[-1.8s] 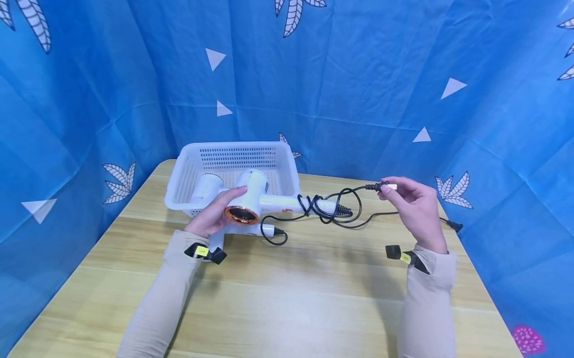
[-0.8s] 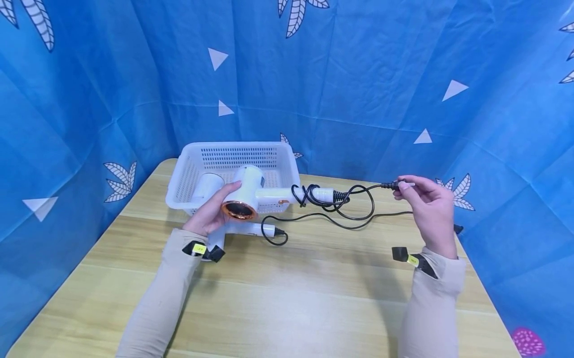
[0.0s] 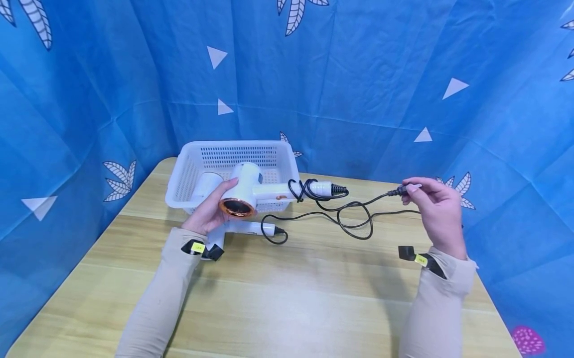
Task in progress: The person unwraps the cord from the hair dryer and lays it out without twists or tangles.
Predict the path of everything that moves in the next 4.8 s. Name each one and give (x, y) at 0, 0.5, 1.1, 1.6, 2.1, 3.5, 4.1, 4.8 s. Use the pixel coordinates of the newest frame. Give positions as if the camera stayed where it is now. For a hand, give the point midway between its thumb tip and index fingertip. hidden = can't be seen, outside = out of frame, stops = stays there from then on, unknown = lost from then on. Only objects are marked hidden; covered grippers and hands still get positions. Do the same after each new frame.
right hand: (403, 184) (386, 187) (360, 188) (362, 192) (383, 181) (423, 173) (437, 181) (443, 197)

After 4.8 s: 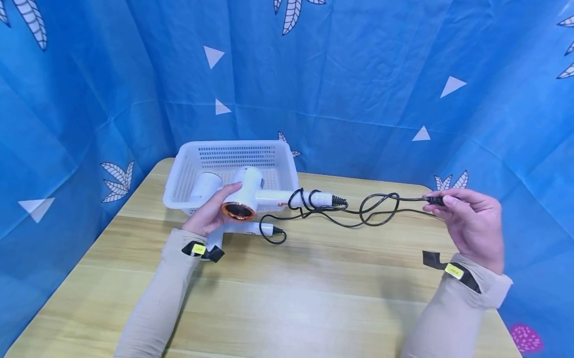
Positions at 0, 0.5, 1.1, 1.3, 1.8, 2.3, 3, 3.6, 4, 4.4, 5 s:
white hair dryer with copper ring: (255, 196) (256, 195) (258, 199) (258, 201) (261, 203) (261, 204) (258, 201) (253, 195) (249, 189) (246, 187) (245, 186)
left hand: (238, 183) (241, 184) (243, 188) (244, 189) (246, 193) (248, 192) (245, 190) (237, 183) (231, 177) (227, 174) (226, 173)
right hand: (441, 195) (438, 206) (414, 197) (414, 189) (423, 169) (436, 160) (496, 163) (461, 194) (380, 181) (327, 195) (316, 212)

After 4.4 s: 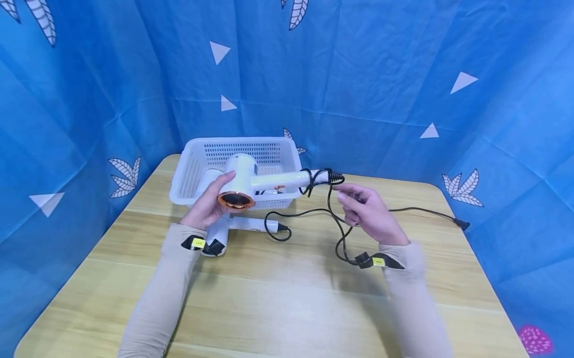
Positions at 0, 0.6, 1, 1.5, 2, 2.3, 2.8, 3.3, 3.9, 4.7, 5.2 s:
white hair dryer with copper ring: (251, 184) (251, 183) (252, 184) (257, 191) (260, 195) (263, 196) (264, 195) (266, 195) (262, 189) stops
left hand: (232, 171) (231, 169) (233, 170) (238, 177) (245, 182) (248, 186) (249, 185) (250, 185) (244, 180) stops
right hand: (333, 193) (322, 210) (325, 213) (338, 198) (351, 188) (360, 183) (375, 178) (389, 180) (385, 203) (381, 218) (383, 212)

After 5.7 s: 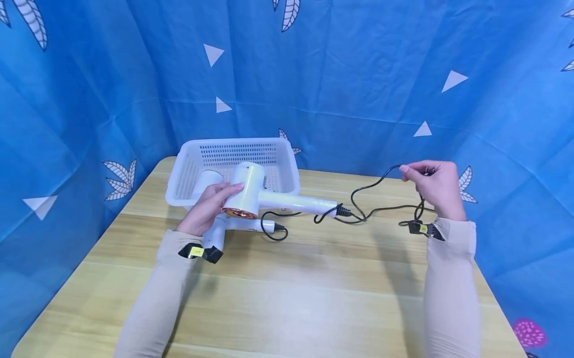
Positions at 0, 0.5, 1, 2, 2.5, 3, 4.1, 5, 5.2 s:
white hair dryer with copper ring: (257, 196) (250, 198) (243, 194) (245, 248) (243, 249) (246, 255) stops
left hand: (240, 187) (233, 189) (222, 186) (226, 244) (223, 244) (222, 240) (226, 239) (207, 202) (194, 185)
right hand: (399, 168) (488, 134) (513, 154) (448, 171) (443, 178) (431, 184) (435, 202) (375, 170) (335, 164)

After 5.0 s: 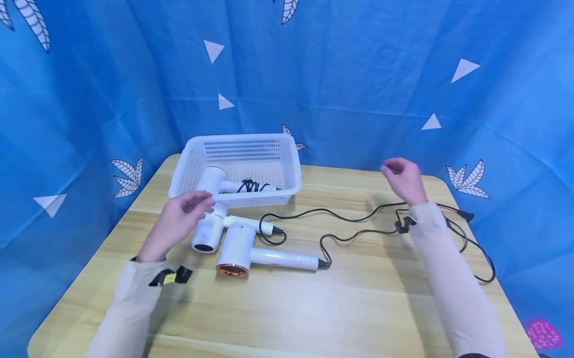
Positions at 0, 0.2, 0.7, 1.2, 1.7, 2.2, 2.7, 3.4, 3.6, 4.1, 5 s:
white hair dryer with black grille: (222, 185) (222, 185) (222, 185) (222, 185) (220, 186) (206, 182) (185, 181) (172, 158) (189, 152) (250, 161) (291, 184)
white perforated plastic basket: (237, 169) (237, 169) (237, 169) (237, 169) (237, 169) (226, 172) (205, 174) (187, 178) stops
left hand: (208, 199) (195, 182) (190, 166) (197, 171) (204, 183) (189, 183) (164, 180) (152, 156) (173, 145) (227, 155) (269, 176)
right hand: (380, 166) (338, 159) (275, 167) (259, 185) (263, 187) (249, 174) (229, 163) (225, 140) (247, 132) (313, 144) (352, 181)

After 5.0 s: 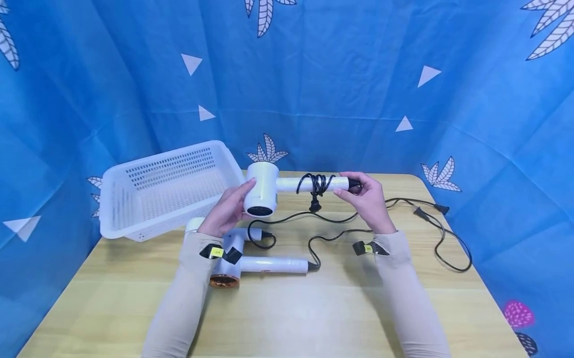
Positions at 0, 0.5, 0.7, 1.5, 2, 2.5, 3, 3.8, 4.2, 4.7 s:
white hair dryer with black grille: (275, 186) (274, 186) (273, 186) (271, 188) (271, 188) (271, 189) (270, 187) (268, 185) stops
left hand: (254, 183) (255, 185) (254, 185) (250, 188) (251, 188) (250, 187) (248, 187) (245, 185) stops
right hand: (334, 183) (335, 182) (333, 182) (329, 186) (330, 186) (331, 184) (319, 196) (306, 209) (303, 207) (302, 203)

